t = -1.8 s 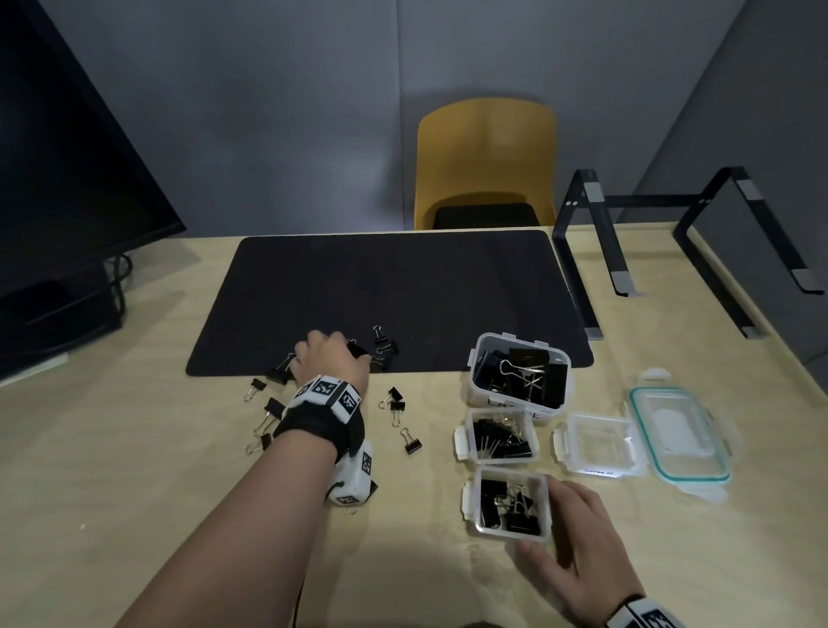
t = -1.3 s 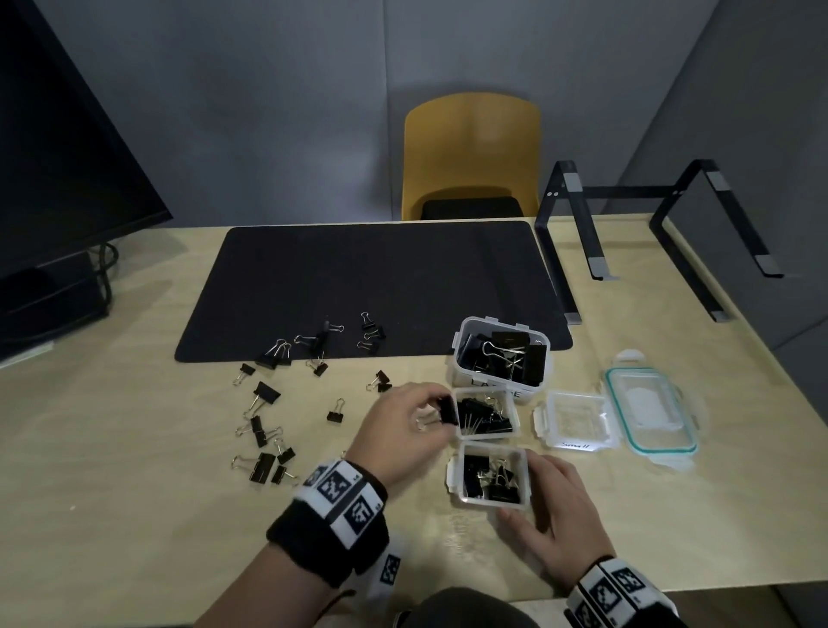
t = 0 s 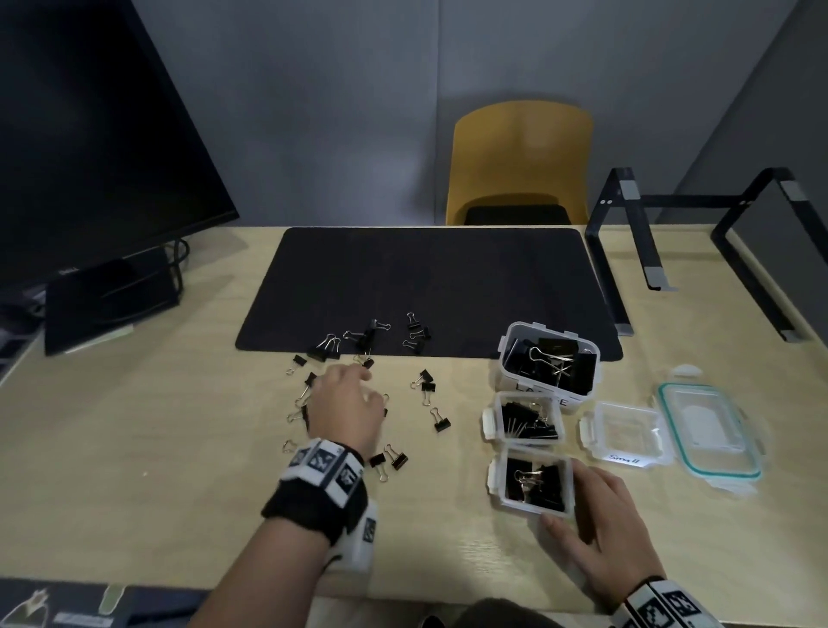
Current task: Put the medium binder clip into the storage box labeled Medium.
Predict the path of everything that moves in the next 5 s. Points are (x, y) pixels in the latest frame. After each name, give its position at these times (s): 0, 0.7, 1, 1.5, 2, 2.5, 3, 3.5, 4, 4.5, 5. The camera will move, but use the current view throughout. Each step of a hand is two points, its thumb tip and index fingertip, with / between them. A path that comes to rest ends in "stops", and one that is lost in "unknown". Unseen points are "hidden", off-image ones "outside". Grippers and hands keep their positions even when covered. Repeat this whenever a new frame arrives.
medium black binder clip: hidden (365, 382) (472, 429) hidden hidden hidden hidden hidden hidden hidden hidden
medium black binder clip: (318, 352) (318, 352) (318, 352) (318, 352) (318, 352) (318, 352) (318, 352) (318, 352) (345, 359) (377, 366) (417, 375)
left hand: (371, 386)/(369, 370) (369, 384)/(364, 364) (497, 432)/(492, 426) (532, 435)/(531, 431) (531, 460)/(538, 438) (522, 448)/(516, 442) (510, 450)/(522, 454) (521, 456)/(517, 450) (361, 358)/(342, 342) (329, 360)/(309, 354) (432, 381)/(416, 363)
right hand: (541, 524)/(549, 461) (551, 526)/(555, 461) (544, 524)/(552, 462) (541, 520)/(553, 460) (539, 519)/(551, 461) (535, 524)/(556, 451) (534, 522)/(558, 447) (536, 524)/(556, 448) (536, 524)/(544, 461) stops

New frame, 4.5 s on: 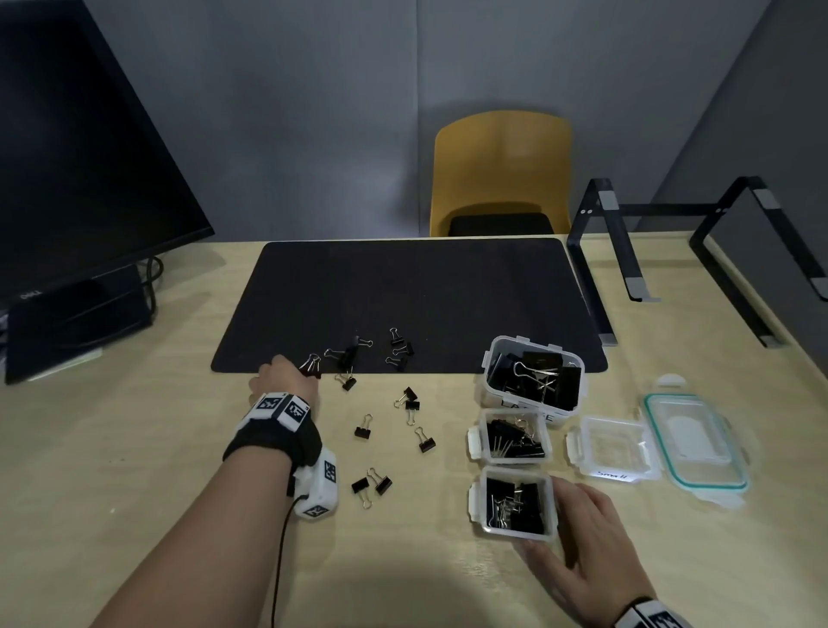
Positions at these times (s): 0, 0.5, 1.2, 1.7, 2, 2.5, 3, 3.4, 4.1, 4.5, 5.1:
medium black binder clip: (363, 389) (398, 398) (512, 500) hidden hidden hidden hidden hidden hidden hidden hidden
medium black binder clip: (292, 483) (292, 483) (292, 483) (292, 483) (290, 479) (286, 474) (454, 474) (511, 502) hidden hidden hidden
left hand: (309, 379)/(288, 374) (414, 402)/(398, 384) (534, 498)/(506, 471) (463, 467)/(465, 445) (328, 468)/(313, 452) (288, 480)/(279, 479) (452, 478)/(460, 464) (509, 501)/(521, 481) (449, 437)/(453, 436) (341, 370)/(329, 365) (347, 361)/(345, 355)

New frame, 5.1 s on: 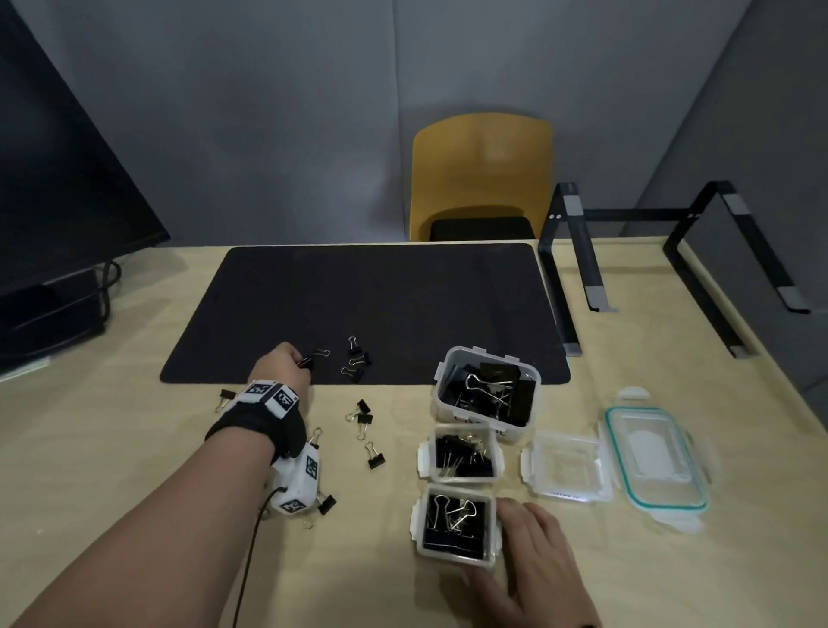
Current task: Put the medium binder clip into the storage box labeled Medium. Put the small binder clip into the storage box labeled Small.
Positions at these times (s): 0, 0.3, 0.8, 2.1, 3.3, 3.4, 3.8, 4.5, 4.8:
medium black binder clip: (304, 363) (290, 359) (399, 481) (452, 523) hidden hidden hidden hidden hidden
small black binder clip: (326, 504) (326, 504) (326, 504) (326, 504) (326, 504) (326, 504) (326, 504) (333, 499) (342, 492)
left hand: (303, 371)/(300, 364) (298, 362)/(293, 352) (399, 488)/(405, 470) (488, 542)/(479, 508) (416, 537)/(414, 492) (393, 519)/(396, 494) (326, 486)/(328, 458) (328, 490)/(344, 463) (339, 487)/(347, 473)

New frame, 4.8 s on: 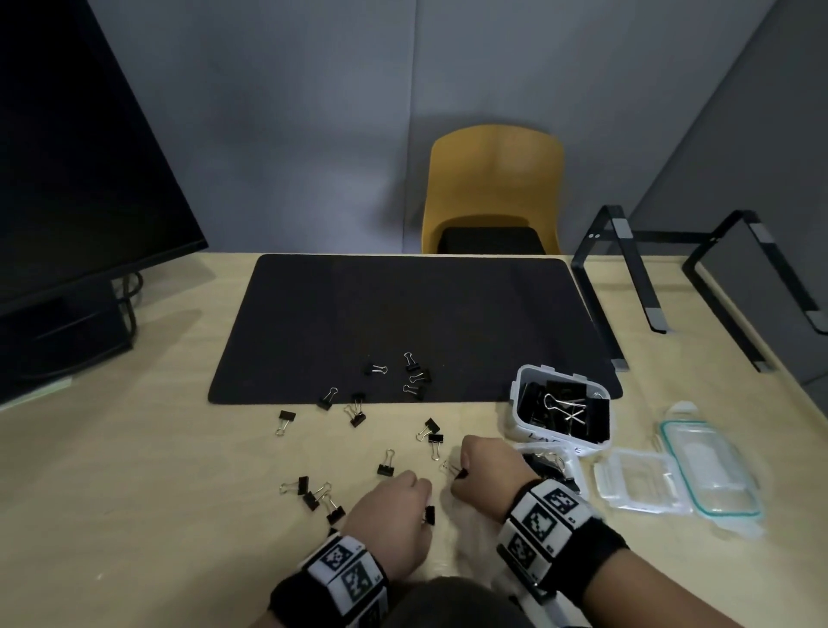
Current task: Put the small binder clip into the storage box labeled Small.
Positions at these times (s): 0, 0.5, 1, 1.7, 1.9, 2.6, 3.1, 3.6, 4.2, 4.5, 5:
clear box labeled Small: (642, 482) (642, 482) (642, 482) (642, 482) (642, 482) (642, 482) (642, 482) (642, 482) (637, 486) (638, 494) (623, 489)
small black binder clip: (461, 474) (618, 477) (649, 492) hidden hidden hidden hidden hidden hidden hidden hidden
small black binder clip: (428, 515) (489, 491) (624, 485) hidden hidden hidden hidden hidden hidden hidden hidden
small black binder clip: (397, 531) (397, 531) (397, 531) (397, 531) (398, 531) (401, 528) (416, 535) (579, 482) (648, 489) hidden hidden
small black binder clip: (386, 470) (386, 470) (386, 470) (386, 470) (386, 470) (386, 470) (388, 466) (445, 463) (564, 479) (624, 483) hidden
left hand: (428, 512)/(430, 496) (495, 499)/(487, 490) (626, 493)/(618, 477) (617, 485)/(614, 453) (545, 492)/(545, 470) (361, 484)/(367, 465) (386, 469)/(376, 459) (443, 470)/(446, 462) (570, 486)/(579, 475) (628, 485)/(633, 467) (574, 464)/(578, 461)
right hand: (459, 476)/(463, 464) (615, 482)/(618, 472) (657, 486)/(657, 470) (648, 491)/(643, 476) (591, 498)/(587, 485) (397, 556)/(403, 508) (409, 536)/(410, 522) (572, 488)/(576, 478) (654, 503)/(669, 454) (623, 525)/(661, 455) (615, 519)/(647, 449)

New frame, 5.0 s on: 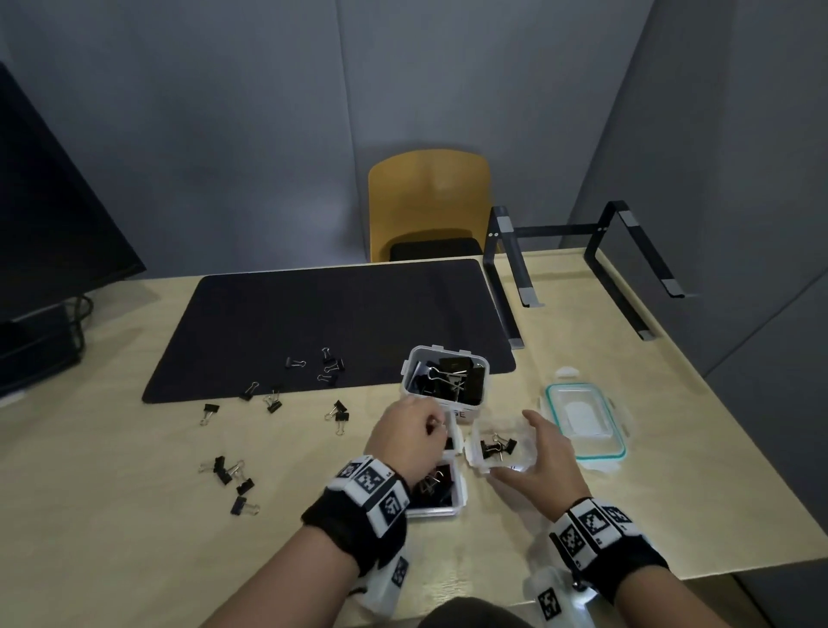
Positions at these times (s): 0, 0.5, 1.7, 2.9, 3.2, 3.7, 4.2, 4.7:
small black binder clip: (339, 405) (339, 405) (339, 405) (339, 405) hidden hidden hidden (461, 418)
left hand: (441, 419)/(446, 417) (343, 430)/(331, 426) (348, 421)/(348, 417) (425, 401)/(431, 404) (349, 401)/(346, 389) (338, 408)/(335, 409) (354, 421)/(349, 408) (467, 425)/(466, 410)
right hand: (489, 469)/(522, 408) (491, 471)/(512, 429) (495, 477)/(512, 429) (494, 474)/(510, 429) (495, 475)/(511, 430) (491, 474)/(509, 428) (493, 474)/(510, 430) (495, 474)/(509, 435)

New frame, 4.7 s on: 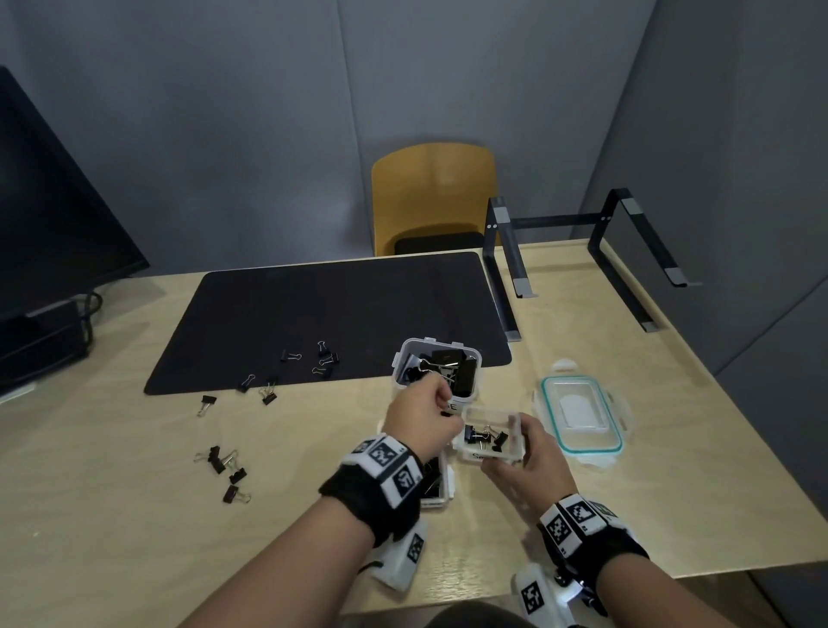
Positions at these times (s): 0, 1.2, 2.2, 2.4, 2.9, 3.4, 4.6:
clear box labeled Small: (490, 436) (474, 430) (490, 436) stops
small black binder clip: (230, 493) hidden (228, 495) (233, 490) (252, 472) (303, 445) (496, 438)
small black binder clip: (237, 475) (237, 475) (237, 475) (237, 475) (239, 472) (278, 450) hidden
left hand: (454, 417)/(453, 402) (292, 452)/(301, 449) (208, 474)/(217, 454) (213, 471)/(218, 453) (230, 464)/(251, 445) (274, 457)/(277, 445) (474, 423)/(480, 401)
right hand: (484, 466)/(498, 427) (447, 454)/(457, 407) (215, 502)/(235, 486) (230, 489)/(239, 480) (248, 482)/(256, 475) (299, 452)/(307, 447) (504, 439)/(504, 424)

